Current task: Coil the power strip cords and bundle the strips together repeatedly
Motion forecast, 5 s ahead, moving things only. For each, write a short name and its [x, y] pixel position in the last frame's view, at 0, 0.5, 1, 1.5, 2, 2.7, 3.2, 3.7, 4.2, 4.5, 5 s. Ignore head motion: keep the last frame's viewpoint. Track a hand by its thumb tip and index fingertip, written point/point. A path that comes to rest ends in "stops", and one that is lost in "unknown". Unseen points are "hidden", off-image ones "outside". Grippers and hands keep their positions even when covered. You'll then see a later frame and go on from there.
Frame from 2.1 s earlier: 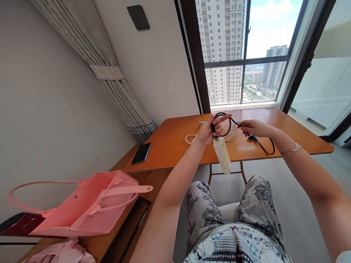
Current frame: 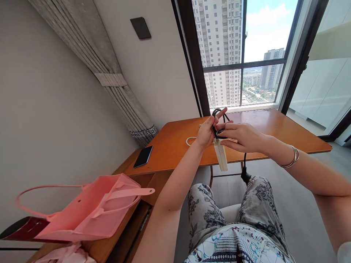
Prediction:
cream power strip with black cord: [220, 154] [226, 160] [225, 159] [222, 162] [223, 159] [221, 150] [222, 150] [221, 151] [224, 156] stops
left hand: [214, 111]/[214, 125] [220, 116]/[220, 129] [214, 112]/[215, 127] [220, 119]/[219, 131] [219, 118]/[220, 129] [214, 113]/[215, 124] [215, 112]/[217, 124] [214, 115]/[214, 126] [214, 112]/[217, 126] [214, 112]/[216, 124] [216, 116]/[216, 125]
right hand: [221, 142]/[218, 141] [221, 120]/[220, 115] [228, 129]/[226, 119] [233, 130]/[234, 128] [228, 129]/[227, 127] [223, 129]/[223, 126] [224, 128]/[227, 129] [226, 134]/[225, 126] [227, 117]/[221, 118] [227, 119]/[222, 118] [226, 121]/[227, 125]

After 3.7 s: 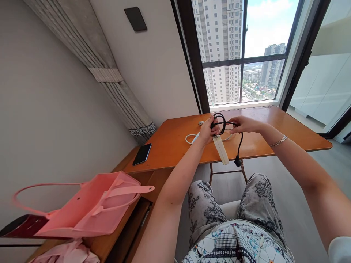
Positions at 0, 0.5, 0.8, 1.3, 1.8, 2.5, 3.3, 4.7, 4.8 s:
cream power strip with black cord: [220, 149] [223, 154] [224, 153] [223, 154] [222, 154] [224, 160] [223, 157] [224, 166] [223, 166]
left hand: [213, 111]/[214, 123] [214, 109]/[217, 124] [214, 108]/[216, 121] [216, 113]/[216, 122] [216, 116]/[217, 124] [218, 114]/[218, 126] [208, 110]/[209, 125] [228, 124]/[230, 132] [229, 127]/[231, 131]
right hand: [226, 132]/[224, 123] [227, 114]/[221, 115] [226, 116]/[222, 115] [225, 118]/[227, 122] [227, 118]/[230, 125] [228, 119]/[227, 122] [231, 132]/[230, 131] [222, 129]/[221, 116] [223, 129]/[221, 112]

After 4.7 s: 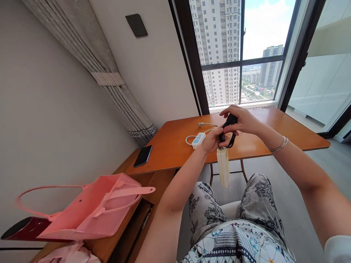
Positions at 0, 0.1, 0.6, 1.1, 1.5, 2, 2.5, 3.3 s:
cream power strip with black cord: [223, 166] [222, 166] [227, 163] [229, 156] [230, 155] [229, 161] [236, 125] [235, 128]
left hand: [226, 124]/[229, 132] [228, 127]/[229, 131] [220, 118]/[218, 129] [218, 115]/[223, 122] [210, 112]/[215, 123] [214, 119]/[217, 127] [221, 124]/[228, 126] [222, 126]/[228, 127]
right hand: [221, 130]/[220, 117] [222, 129]/[219, 113] [227, 124]/[224, 120] [229, 126]/[226, 128] [231, 149]/[227, 145] [227, 155]/[223, 157] [230, 125]/[229, 123] [229, 123]/[230, 124]

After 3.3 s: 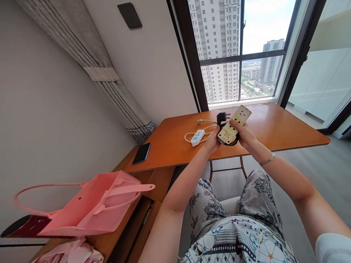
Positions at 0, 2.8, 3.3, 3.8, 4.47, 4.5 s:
cream power strip with black cord: [234, 125] [256, 114] stops
left hand: [221, 123]/[227, 124] [222, 142]/[224, 141] [222, 142]/[224, 141] [222, 141]/[224, 141] [223, 139]/[227, 137] [223, 139]/[227, 135]
right hand: [229, 120]/[229, 121] [258, 112]/[267, 114] [261, 115]/[265, 113] [224, 129]/[223, 126] [232, 117]/[231, 118] [233, 117]/[232, 118]

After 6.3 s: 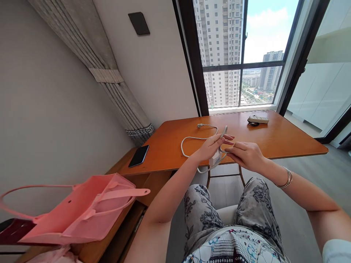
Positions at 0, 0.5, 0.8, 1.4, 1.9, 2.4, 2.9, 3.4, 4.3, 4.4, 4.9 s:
white power strip with blue sockets: [216, 157] [222, 175] [223, 174] [224, 173] [224, 168] [217, 158] [219, 161] [223, 178] [220, 182] [219, 186] [223, 177]
left hand: [227, 138]/[232, 143] [226, 140]/[225, 154] [224, 136]/[228, 146] [226, 135]/[222, 145] [211, 128]/[210, 140] [200, 127]/[204, 137] [213, 137]/[219, 130] [214, 141]/[233, 144] [207, 134]/[207, 140] [207, 135]/[209, 143] [205, 133]/[207, 141]
right hand: [228, 154]/[224, 153] [230, 137]/[224, 134] [232, 131]/[233, 138] [230, 133]/[230, 139] [234, 152]/[230, 145] [237, 160]/[234, 155] [231, 160]/[227, 156] [222, 147]/[219, 140] [232, 151]/[228, 152] [239, 146]/[233, 147] [231, 156]/[226, 153]

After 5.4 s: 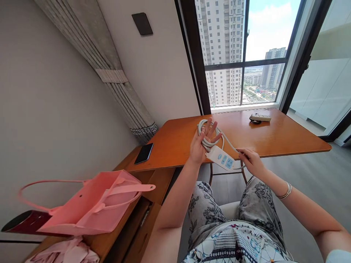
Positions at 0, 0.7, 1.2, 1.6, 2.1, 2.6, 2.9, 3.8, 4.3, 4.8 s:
white power strip with blue sockets: [221, 159] [218, 156] [219, 168] [220, 185] [217, 183] [216, 180] [213, 174] [216, 153] [215, 177] [214, 168]
left hand: [204, 128]/[208, 129] [230, 147]/[229, 134] [228, 143]/[231, 134] [235, 156]/[242, 153] [200, 129]/[205, 139] [184, 127]/[197, 135] [171, 124]/[189, 128] [228, 143]/[227, 127] [197, 129]/[204, 135] [190, 127]/[195, 132]
right hand: [239, 154]/[234, 151] [226, 174]/[218, 156] [233, 152]/[226, 151] [230, 146]/[226, 138] [236, 142]/[230, 139] [251, 134]/[248, 132] [243, 146]/[239, 137] [226, 168]/[219, 156] [233, 153]/[227, 144] [233, 159]/[226, 149]

